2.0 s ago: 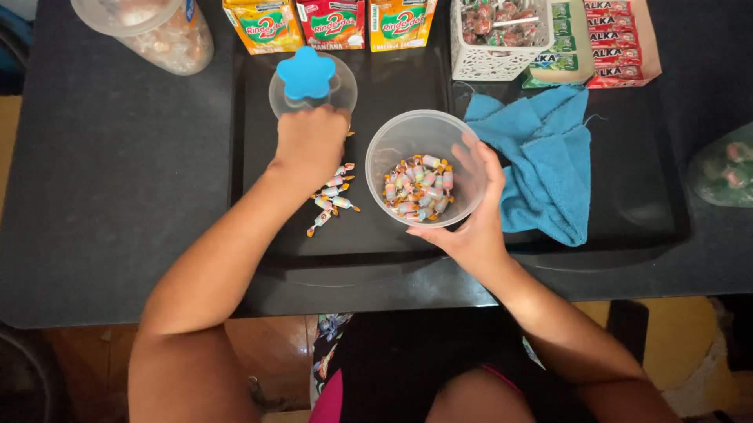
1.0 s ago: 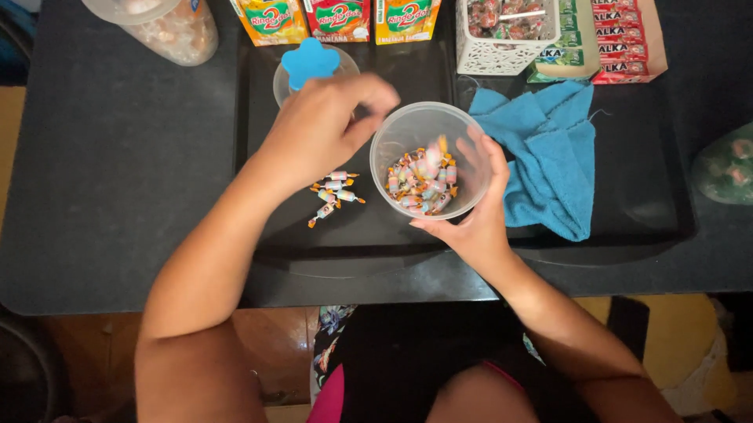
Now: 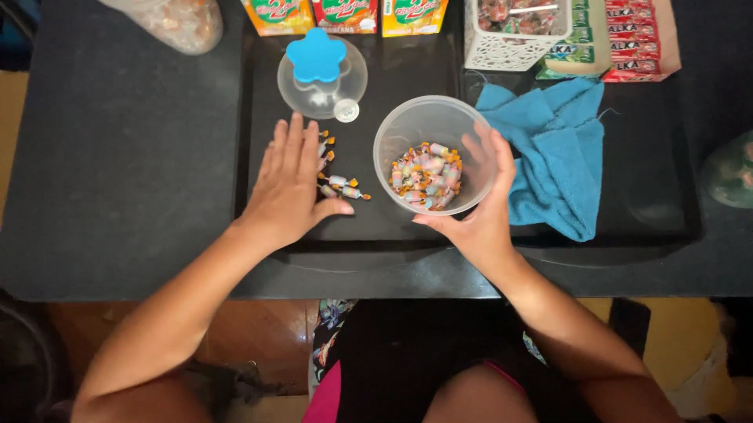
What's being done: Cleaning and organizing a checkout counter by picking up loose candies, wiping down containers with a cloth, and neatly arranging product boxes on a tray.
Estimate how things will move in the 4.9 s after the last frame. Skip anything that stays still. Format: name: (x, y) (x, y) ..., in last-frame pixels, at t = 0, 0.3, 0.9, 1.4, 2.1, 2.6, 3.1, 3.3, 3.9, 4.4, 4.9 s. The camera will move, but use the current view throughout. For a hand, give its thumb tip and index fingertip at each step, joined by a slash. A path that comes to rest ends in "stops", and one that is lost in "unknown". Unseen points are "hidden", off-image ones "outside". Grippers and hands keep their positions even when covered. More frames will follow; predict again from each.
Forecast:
pastel wrapped candy: (351, 192) (366, 182) (368, 175) (368, 175) (368, 175) (368, 175) (368, 175) (368, 175) (368, 175) (373, 171) (418, 112)
pastel wrapped candy: (338, 181) (338, 181) (338, 181) (338, 181) (338, 181) (338, 181) (338, 181) (338, 181) (361, 153) hidden hidden
pastel wrapped candy: hidden hidden hidden (353, 147) (353, 147) (353, 147) (373, 117) (431, 107) hidden hidden hidden
pastel wrapped candy: hidden hidden hidden (367, 137) (367, 137) (434, 108) hidden hidden hidden hidden hidden
left hand: (352, 207)/(311, 125) (379, 196)/(380, 142) (387, 116)/(391, 118) (375, 69)/(391, 67) (374, 103)/(387, 96) (410, 81)/(423, 67) (353, 118)/(364, 124) (425, 95)/(423, 76) (350, 154)/(355, 151) (364, 179)/(370, 167) (379, 93)/(395, 83)

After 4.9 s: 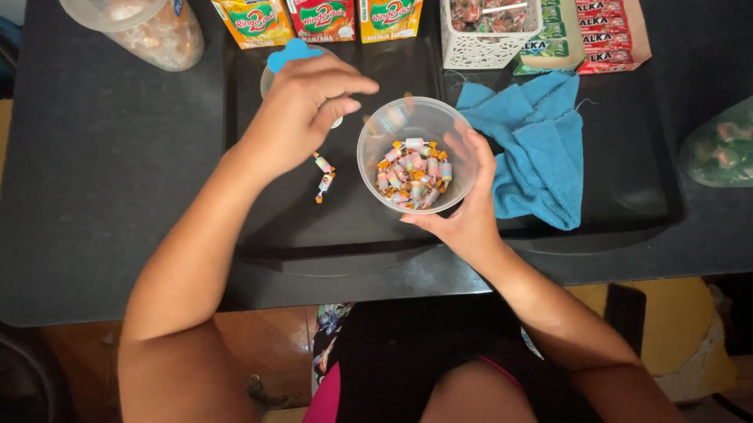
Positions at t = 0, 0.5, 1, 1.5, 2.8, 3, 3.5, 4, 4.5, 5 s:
clear plastic candy jar: (416, 157) (416, 159) (421, 158) (417, 158) (449, 131) stops
clear lid with blue flower knob: (294, 61) (294, 61) (294, 61) (294, 61) (352, 148) (369, 163) (356, 164) (399, 176) (368, 148) (364, 119)
blue cloth: (533, 147) (533, 147) (533, 147) (533, 147) (457, 129) (408, 118) (395, 132) (411, 224) (413, 155) (464, 109)
pastel wrapped candy: (325, 183) (325, 183) (325, 183) (381, 101) hidden hidden hidden hidden hidden hidden
left hand: (359, 99)/(374, 88) (334, 157)/(336, 157) (347, 96)/(360, 89) (373, 119)/(374, 90) (304, 132)/(338, 88) (350, 149)/(357, 87) (298, 164)/(321, 115) (366, 126)/(410, 111) (273, 86)/(350, 21) (263, 158)/(278, 91)
right hand: (406, 219)/(467, 131) (399, 217)/(475, 128) (400, 219)/(474, 130) (408, 222)/(470, 131) (492, 169)/(485, 156) (410, 212)/(379, 176) (371, 192)/(358, 150) (424, 280)/(422, 278) (442, 225)/(451, 239) (440, 188)/(477, 109)

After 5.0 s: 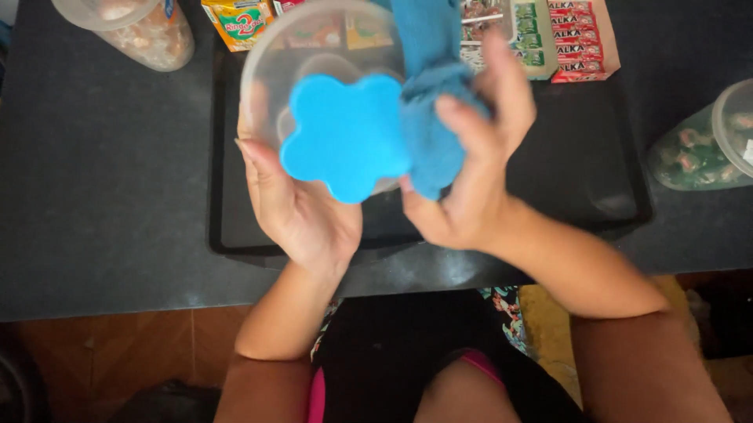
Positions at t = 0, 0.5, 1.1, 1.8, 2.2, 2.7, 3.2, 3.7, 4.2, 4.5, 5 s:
clear lid with blue flower knob: (335, 108) (361, 79) (415, 117) (382, 113) (393, 116) (305, 91) (330, 112) (396, 130) (339, 156) (397, 150) (377, 110)
blue cloth: (435, 106) (409, 173) (499, 115) (432, 134) (463, 155) (384, 97) (461, 108) (485, 145) (390, 156) (451, 211) (531, 107)
left hand: (242, 145)/(257, 83) (369, 171)/(363, 97) (441, 209)/(455, 163) (376, 233)/(394, 155) (402, 187)/(437, 165) (313, 176)/(299, 85) (276, 166)/(258, 99) (329, 204)/(304, 132) (305, 159)/(313, 75) (394, 188)/(395, 99) (398, 135)/(391, 50)
right hand: (412, 178)/(442, 102) (398, 205)/(392, 144) (475, 132)/(466, 20) (444, 185)/(438, 51) (459, 108)/(413, 107) (388, 183)/(409, 142) (446, 112)/(456, 65) (445, 183)/(459, 106) (363, 210)/(353, 176) (438, 169)/(434, 122) (541, 127)/(545, 81)

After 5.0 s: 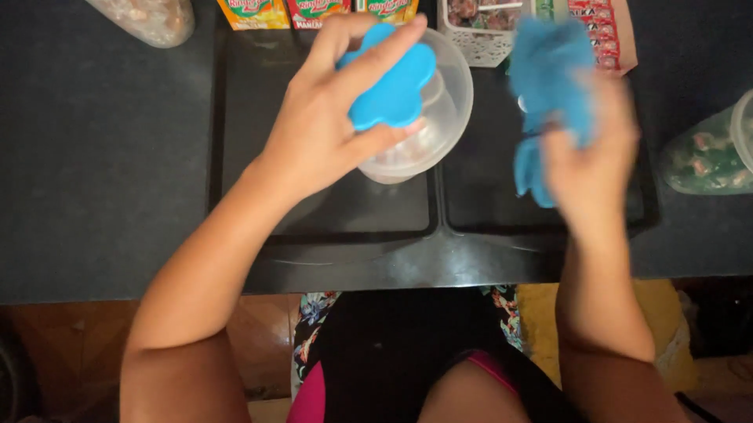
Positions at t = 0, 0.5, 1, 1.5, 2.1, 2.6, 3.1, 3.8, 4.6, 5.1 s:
clear plastic candy jar: (400, 139) (400, 139) (404, 129) (406, 132) (657, 7) outside outside (683, 24) stops
clear lid with blue flower knob: (402, 94) (429, 82) (409, 62) (430, 37) outside outside outside outside outside hidden
blue cloth: (551, 100) (493, 136) (493, 136) (493, 136) (493, 136) (493, 136) (493, 136) (427, 118) (300, 45) (284, 45)
red ALKA display box: (606, 35) (606, 35) (606, 35) (606, 35) (606, 35) (606, 35) (606, 35) (606, 35) (622, 33) (603, 64)
bunch of red ALKA packs: (601, 34) (601, 34) (601, 34) (601, 34) (601, 34) (601, 34) (601, 34) (601, 34) (601, 34) (605, 71)
left hand: (415, 123)/(414, 29) (429, 132)/(425, 45) (420, 126)/(416, 50) (419, 137)/(416, 63) (406, 238)/(438, 201) (417, 243)/(445, 203) (425, 242)/(450, 201) (439, 218)/(435, 211) (323, 150)/(316, 96) (312, 147)/(301, 95)
right hand: (561, 121)/(570, 73) (450, 194)/(475, 88) (426, 185)/(447, 96) (405, 195)/(453, 105) (609, 70)/outside outside (655, 8)/outside (441, 162)/(426, 131) (632, 93)/(635, 65) (608, 121)/(614, 122)

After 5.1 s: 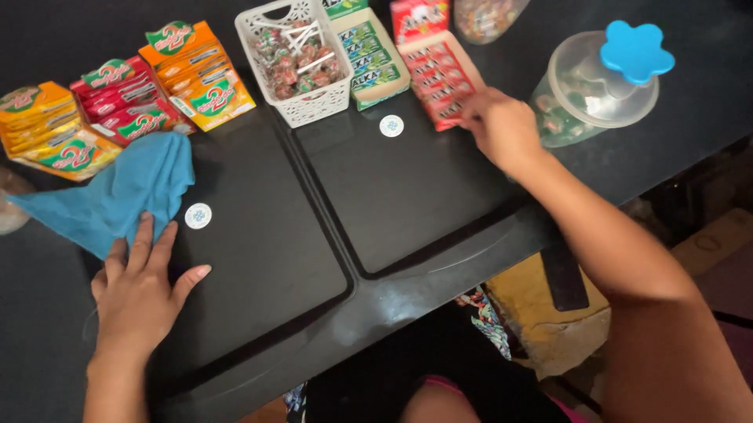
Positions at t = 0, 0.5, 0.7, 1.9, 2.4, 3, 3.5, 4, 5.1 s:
blue cloth: (124, 197) (99, 226) (99, 226) (99, 226) (99, 226) (99, 226) (99, 226) (99, 226) (183, 313)
red ALKA display box: (440, 73) (418, 171) (345, 192) (264, 184) (237, 207) (263, 160) (275, 143) (183, 225) (166, 255)
bunch of red ALKA packs: (440, 82) (414, 183) (339, 210) (244, 207) (214, 249) (216, 261) stops
single red ALKA pack: hidden hidden hidden hidden hidden (286, 198) (248, 183) hidden hidden
left hand: (203, 271)/(171, 226) (259, 253)/(226, 212) (256, 242)/(242, 201) (148, 211)/(173, 176) (147, 211)/(194, 189) (262, 218)/(246, 197) (264, 192)/(250, 203) (98, 284)/(159, 207) (59, 321)/(133, 260)
right hand: (465, 123)/(469, 123) (461, 227)/(457, 229) (402, 247)/(398, 251) (273, 202)/(260, 198) (232, 249)/(229, 180) (267, 156)/(245, 173) (276, 145)/(252, 148) (221, 207)/(166, 250) (209, 359)/(196, 359)

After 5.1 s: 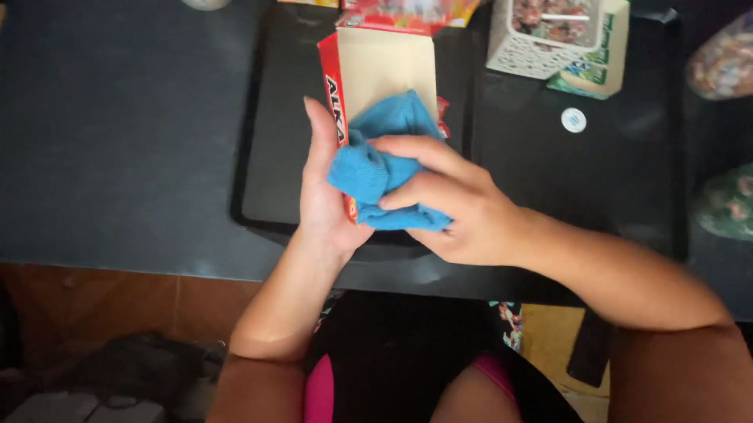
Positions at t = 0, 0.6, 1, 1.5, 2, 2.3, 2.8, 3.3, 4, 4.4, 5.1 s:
blue cloth: (388, 162) (430, 165) (426, 195) (552, 128) (548, 136) (452, 226) (610, 154) (546, 172) (654, 175) (638, 190) hidden
red ALKA display box: (382, 106) (416, 134) (389, 128) (465, 138) (399, 141) (436, 115) (493, 165) (537, 88) (534, 143) (524, 144) (524, 144)
single red ALKA pack: hidden hidden (462, 138) (462, 138) (462, 138) (462, 138) (462, 138) (462, 138) (462, 138) (465, 128) (470, 115)
left hand: (309, 101)/(401, 87) (378, 126)/(437, 137) (384, 135)/(364, 35) (425, 138)/(369, 64) (380, 140)/(401, 89) (405, 200)/(466, 119) (506, 289)/(550, 160) (548, 283)/(533, 172) (526, 211)/(560, 199) (436, 133)/(436, 132) (429, 143)/(402, 134)
right hand: (391, 214)/(388, 206) (425, 198)/(437, 219) (423, 216)/(421, 182) (532, 163)/(512, 101) (567, 163)/(594, 117) (429, 268)/(464, 190) (561, 201)/(522, 101) (563, 114)/(547, 113) (692, 152)/(700, 148) (662, 196)/(692, 174) unknown

